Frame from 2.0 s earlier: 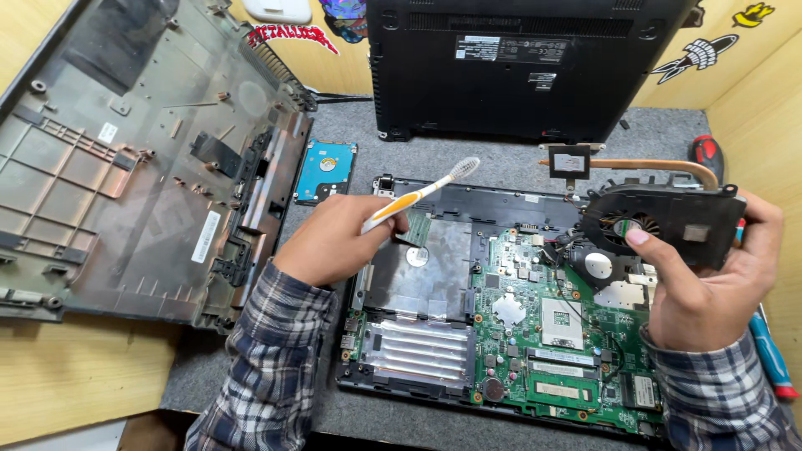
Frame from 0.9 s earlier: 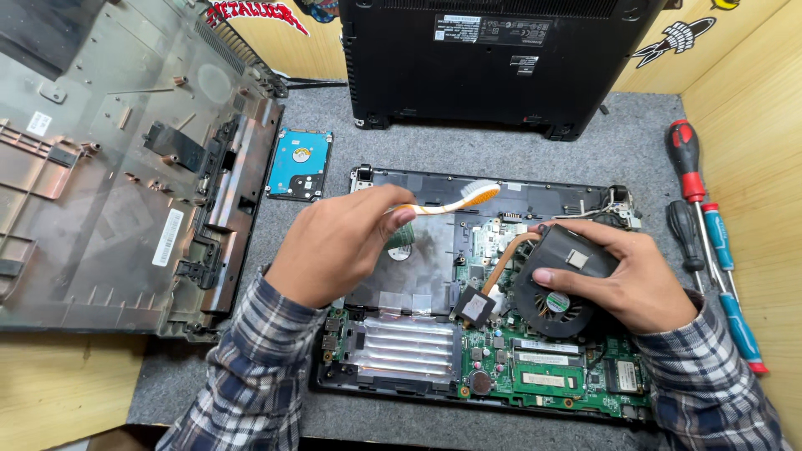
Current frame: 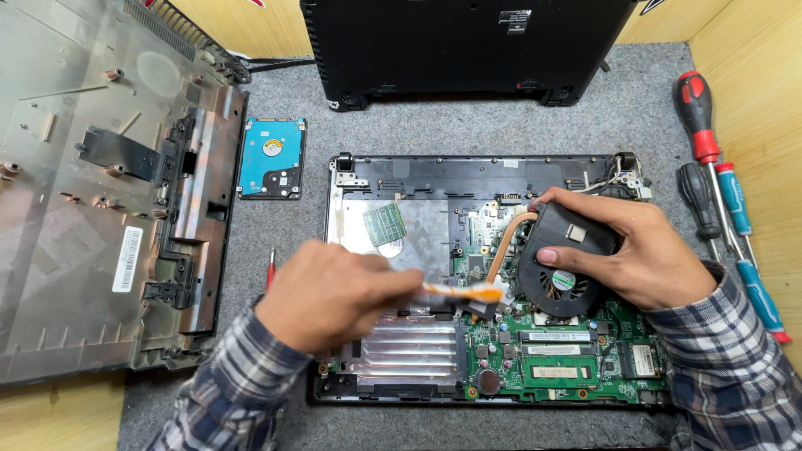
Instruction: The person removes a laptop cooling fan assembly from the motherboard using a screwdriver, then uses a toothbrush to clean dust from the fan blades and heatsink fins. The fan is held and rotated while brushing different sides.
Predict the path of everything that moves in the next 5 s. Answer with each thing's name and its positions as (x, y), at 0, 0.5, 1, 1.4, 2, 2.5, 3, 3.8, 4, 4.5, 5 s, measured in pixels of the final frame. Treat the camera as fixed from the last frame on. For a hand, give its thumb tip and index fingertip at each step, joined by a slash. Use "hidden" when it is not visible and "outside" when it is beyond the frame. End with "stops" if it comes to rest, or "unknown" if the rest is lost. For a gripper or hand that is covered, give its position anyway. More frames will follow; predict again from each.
orange and white toothbrush: (436, 291) (453, 290) (449, 241) (462, 219) (443, 279) (431, 282) (442, 273) (431, 273) (447, 292) (421, 275) (445, 285)
left hand: (419, 300)/(397, 287) (410, 297)/(435, 280) (437, 265)/(419, 244) (440, 225)/(435, 215) (423, 285)/(393, 278) (410, 283)/(379, 276) (427, 281)/(409, 267) (408, 282)/(398, 264) (430, 298)/(418, 284) (395, 281)/(384, 267) (425, 293)/(410, 273)

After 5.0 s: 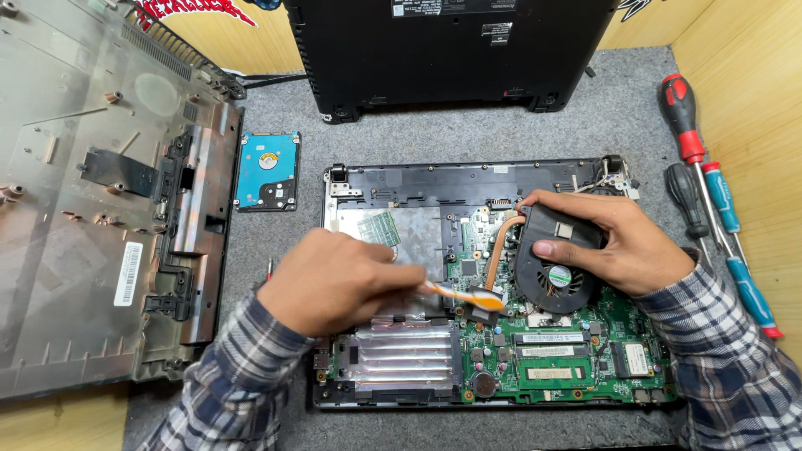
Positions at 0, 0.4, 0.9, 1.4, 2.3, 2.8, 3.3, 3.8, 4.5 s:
orange and white toothbrush: (439, 291) (428, 289) (422, 276) (433, 294) (442, 295) (431, 293) (423, 258) (418, 278) (434, 288)
left hand: (419, 299)/(404, 280) (409, 298)/(385, 282) (401, 282)/(386, 269) (420, 308)/(394, 293) (428, 303)/(401, 290) (412, 295)/(397, 284) (417, 260)/(379, 240) (397, 264)/(372, 257) (423, 281)/(394, 267)

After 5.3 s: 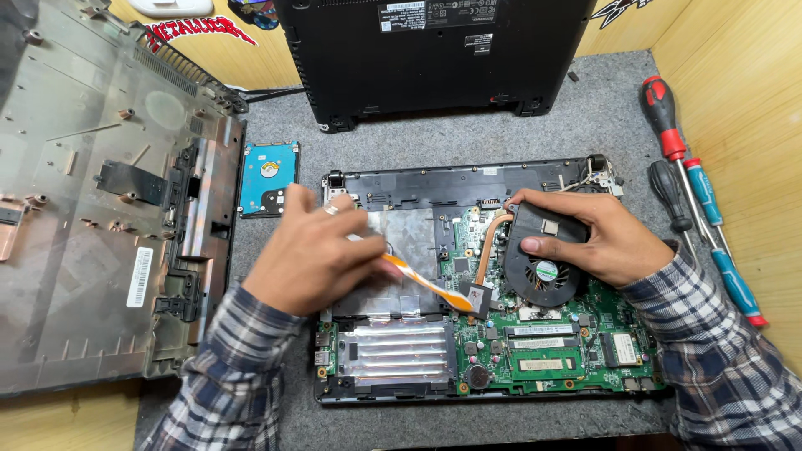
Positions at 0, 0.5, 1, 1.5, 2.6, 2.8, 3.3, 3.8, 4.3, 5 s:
orange and white toothbrush: (415, 276) (426, 257) (455, 280) (417, 255) (409, 256) (319, 168) (350, 194) (357, 198) (356, 188) (412, 222)
black cooling fan with copper heat pipe: (543, 254) (542, 254) (539, 255) (538, 254) (538, 254) (537, 253) (530, 246) (523, 242) (521, 220) (521, 220)
square green CPU chip: hidden hidden (329, 217) hidden hidden (336, 216) (338, 224) (337, 215) (334, 225) (419, 267)
left hand: (399, 270)/(369, 256) (414, 252)/(380, 244) (446, 279)/(410, 266) (400, 253)/(371, 243) (376, 251)/(365, 245) (307, 188)/(275, 204) (344, 233)/(330, 199) (343, 235)/(331, 205) (344, 238)/(341, 206) (400, 266)/(398, 264)
right hand: (528, 247)/(511, 199) (528, 245)/(511, 198) (527, 246)/(509, 200) (529, 248)/(512, 199) (527, 248)/(511, 200) (528, 248)/(509, 200) (530, 243)/(525, 182) (521, 233)/(523, 184) (550, 191)/(544, 181) (433, 295)/(431, 262)

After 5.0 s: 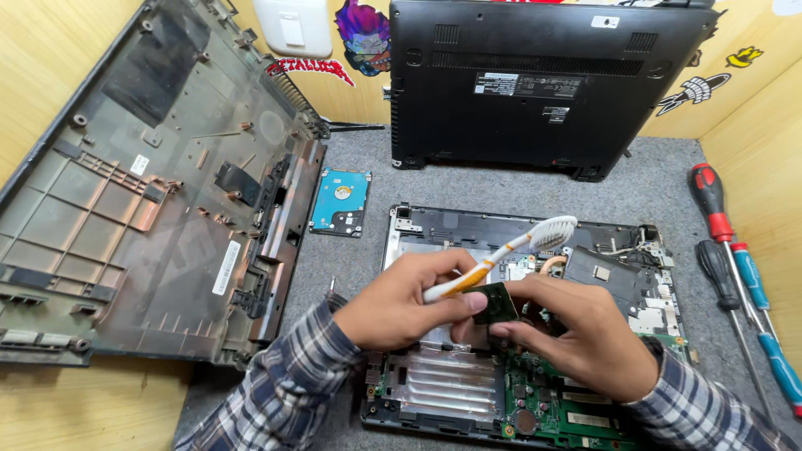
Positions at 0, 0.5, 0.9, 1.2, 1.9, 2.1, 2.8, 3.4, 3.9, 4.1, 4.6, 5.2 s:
orange and white toothbrush: (495, 259) (477, 245) (474, 263) (485, 271) (491, 288) (442, 226) (489, 271) (489, 268) (504, 287) (502, 286) (488, 276) (472, 259)
square green CPU chip: (494, 302) (532, 277) (549, 272) (543, 266) (539, 274) (551, 272) (567, 264) (552, 267) (549, 273) (542, 270) stops
left hand: (480, 298)/(476, 296) (474, 277)/(465, 268) (449, 267)/(437, 262) (457, 276)/(445, 270) (466, 292)/(452, 287) (421, 234)/(400, 242) (471, 278)/(456, 276) (468, 277)/(460, 277) (479, 292)/(468, 281) (475, 289)/(463, 279) (460, 280)/(451, 269) (446, 266)/(435, 260)
right hand: (498, 332)/(499, 300) (535, 291)/(529, 298) (546, 286)/(541, 293) (547, 289)/(535, 276) (541, 299)/(535, 297) (549, 287)/(548, 302) (588, 269)/(591, 261) (566, 298)/(529, 245) (533, 304)/(521, 257) (533, 302)/(525, 258) (535, 296)/(533, 243) (538, 296)/(546, 236)

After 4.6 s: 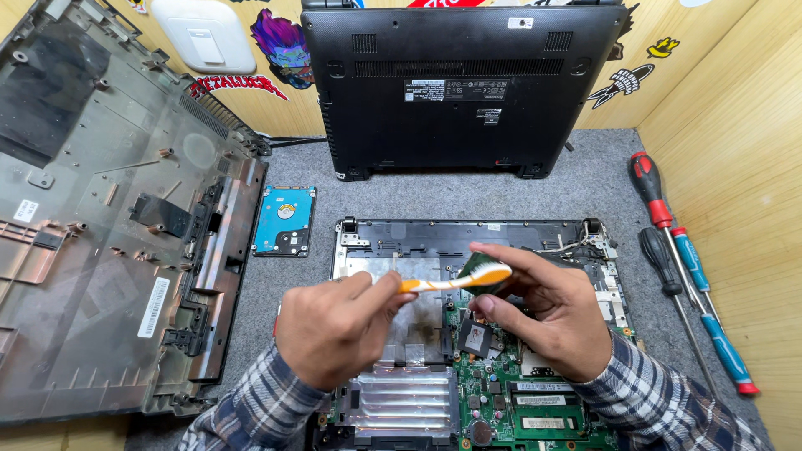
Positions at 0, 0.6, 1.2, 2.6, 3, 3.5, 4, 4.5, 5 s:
orange and white toothbrush: (432, 286) (417, 269) (443, 285) (430, 263) (440, 272) (439, 275) (432, 271) (441, 285) (430, 275)
square green CPU chip: (484, 272) (486, 272) (492, 266) (507, 257) (512, 255) (495, 257) (490, 253) (485, 257) (483, 259)
left hand: (404, 293)/(396, 282) (390, 279)/(378, 274) (419, 297)/(406, 282) (402, 284)/(402, 262) (406, 290)/(418, 265) (402, 288)/(418, 269) (396, 286)/(410, 265) (401, 296)/(415, 271) (385, 288)/(403, 263)
right hand: (478, 303)/(473, 249) (482, 302)/(486, 240) (486, 301)/(485, 242) (497, 283)/(496, 229) (497, 283)/(494, 230) (485, 296)/(484, 229) (521, 264)/(484, 231) (518, 268)/(481, 235) (515, 268)/(483, 242)

